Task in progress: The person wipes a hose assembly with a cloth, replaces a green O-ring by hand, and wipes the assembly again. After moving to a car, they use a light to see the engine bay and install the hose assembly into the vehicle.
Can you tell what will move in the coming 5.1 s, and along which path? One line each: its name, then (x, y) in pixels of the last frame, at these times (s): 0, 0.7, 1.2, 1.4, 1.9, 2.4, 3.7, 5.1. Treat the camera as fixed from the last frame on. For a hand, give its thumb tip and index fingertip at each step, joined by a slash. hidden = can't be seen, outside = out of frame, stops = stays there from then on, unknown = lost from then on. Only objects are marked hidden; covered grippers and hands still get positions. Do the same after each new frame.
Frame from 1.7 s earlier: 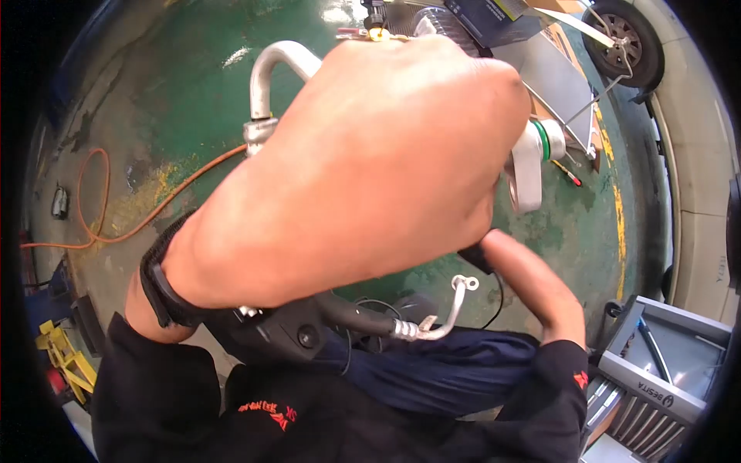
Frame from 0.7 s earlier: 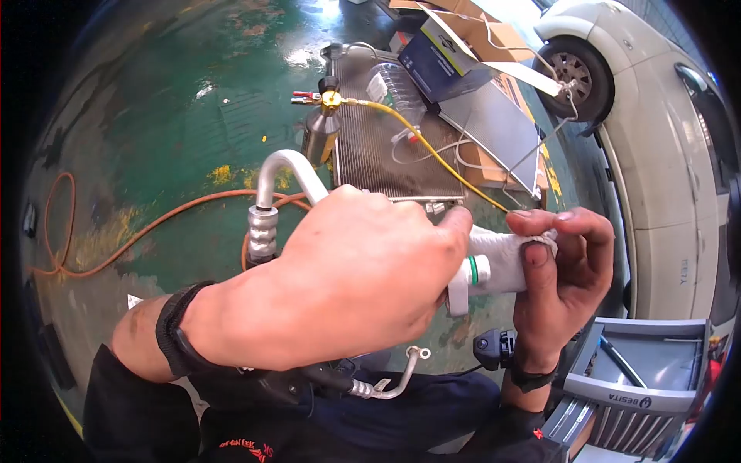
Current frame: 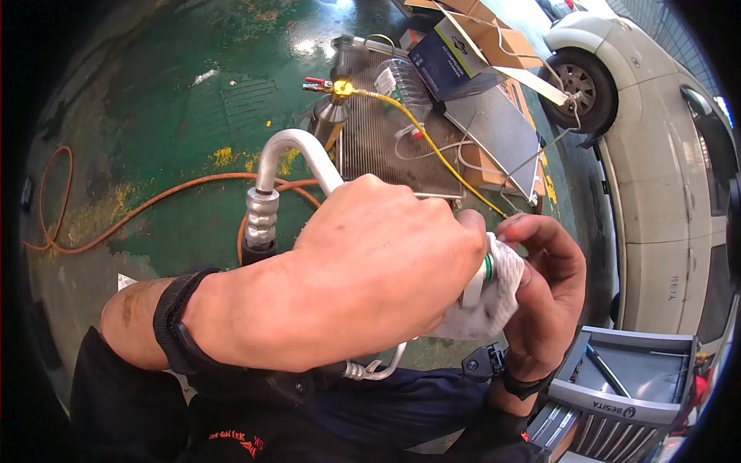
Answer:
black hose assembly with aluminum pipe ends: (262, 214) (266, 209) (271, 136) (274, 152) (285, 146) (312, 149) (338, 128) (399, 256)
white cloth: (486, 301) (465, 298) (426, 296) (429, 275) (422, 252) (431, 229) (521, 279) (508, 143)
left hand: (420, 274)/(434, 242) (429, 265)/(436, 247) (431, 241)/(448, 216) (404, 234)/(406, 213) (384, 226)/(380, 215) (388, 222)/(382, 210) (453, 231)/(472, 208) (449, 164)/(410, 169)
right hand: (514, 267)/(519, 218) (490, 287)/(491, 259) (474, 269)/(481, 257) (471, 277)/(481, 267) (446, 242)/(450, 240) (439, 216)/(440, 222) (574, 310)/(567, 284) (442, 327)/(428, 293)

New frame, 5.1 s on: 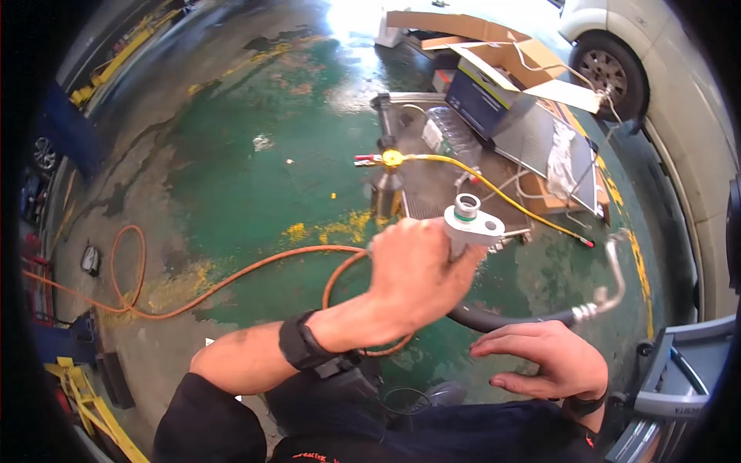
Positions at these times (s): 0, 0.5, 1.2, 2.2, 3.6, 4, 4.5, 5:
black hose assembly with aluminum pipe ends: (465, 315) (475, 343) (463, 254) (441, 223) (441, 223) (441, 223) hidden hidden
left hand: (488, 240)/(457, 247) (500, 259)/(491, 248) (489, 295)/(484, 231) (495, 345)/(501, 295) (648, 303)/(639, 258) unknown
right hand: (496, 381)/(483, 354) (475, 374)/(469, 333) (492, 273)/(478, 256) (461, 290)/(454, 275) (548, 399)/(547, 390) unknown

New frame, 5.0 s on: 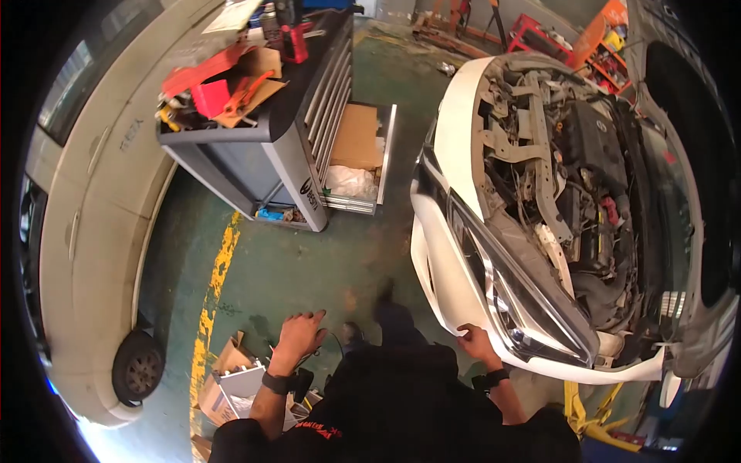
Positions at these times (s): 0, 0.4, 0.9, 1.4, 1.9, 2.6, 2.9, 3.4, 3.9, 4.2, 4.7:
tool cart drawer: (359, 156) (359, 156) (359, 156) (368, 122) (395, 40) hidden hidden hidden hidden hidden hidden
left hand: (323, 334)/(321, 315) (384, 251)/(387, 233) (382, 183)/(382, 166) (413, 121)/(414, 109) (424, 50)/(424, 44) (457, 24)/(461, 24) (492, 36)/(498, 39) (541, 55)/(546, 57) (548, 66)/(552, 67) stops
right hand: (458, 339)/(459, 330) (498, 252)/(499, 250) (506, 211)/(505, 210) (509, 163)/(508, 163) (478, 110)/(480, 111) (486, 47)/(488, 46) (499, 58)/(502, 60) (499, 71)/(496, 71) stops

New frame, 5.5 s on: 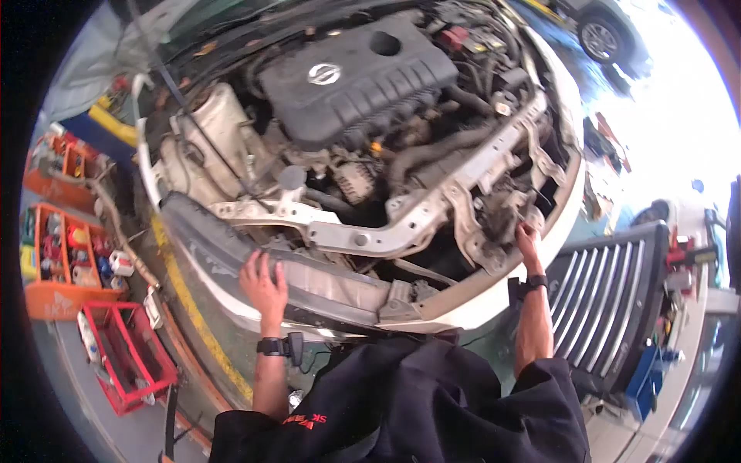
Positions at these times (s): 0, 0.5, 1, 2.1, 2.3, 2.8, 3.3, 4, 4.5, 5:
dirty gray work gloves: (509, 214) (536, 248) (679, 329) hidden hidden hidden hidden hidden hidden hidden
left hand: (278, 265)/(265, 254) (276, 263)/(265, 252) (273, 262)/(261, 251) (276, 264)/(268, 252) (277, 265)/(268, 253) (260, 267)/(245, 254) (260, 266)/(244, 254) (261, 265)/(246, 254) (260, 273)/(240, 258) (243, 260)/(224, 238)
right hand: (519, 222)/(514, 227) (574, 253)/(566, 252) (689, 333)/(687, 335) (647, 378)/(653, 376) (581, 318)/(586, 309) (491, 243)/(489, 239) (499, 251)/(496, 248) (486, 257)/(489, 244) (493, 257)/(498, 245) (498, 258)/(504, 246)

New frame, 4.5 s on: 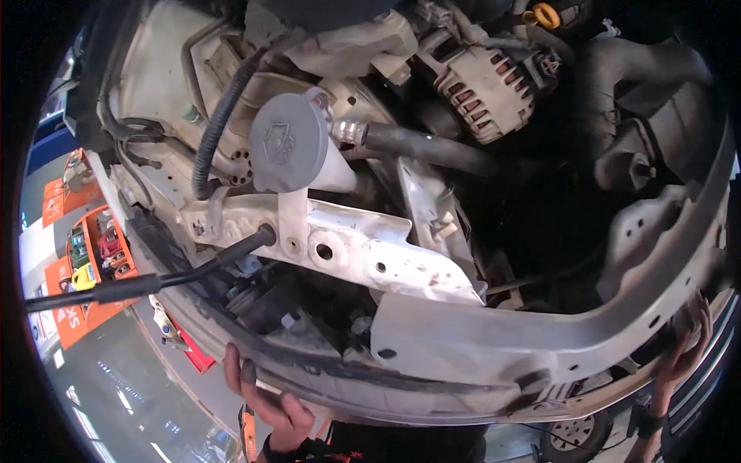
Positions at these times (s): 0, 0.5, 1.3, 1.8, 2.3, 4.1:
left hand: (281, 388)/(238, 355) (242, 369)/(197, 321) (236, 364)/(189, 320) unknown

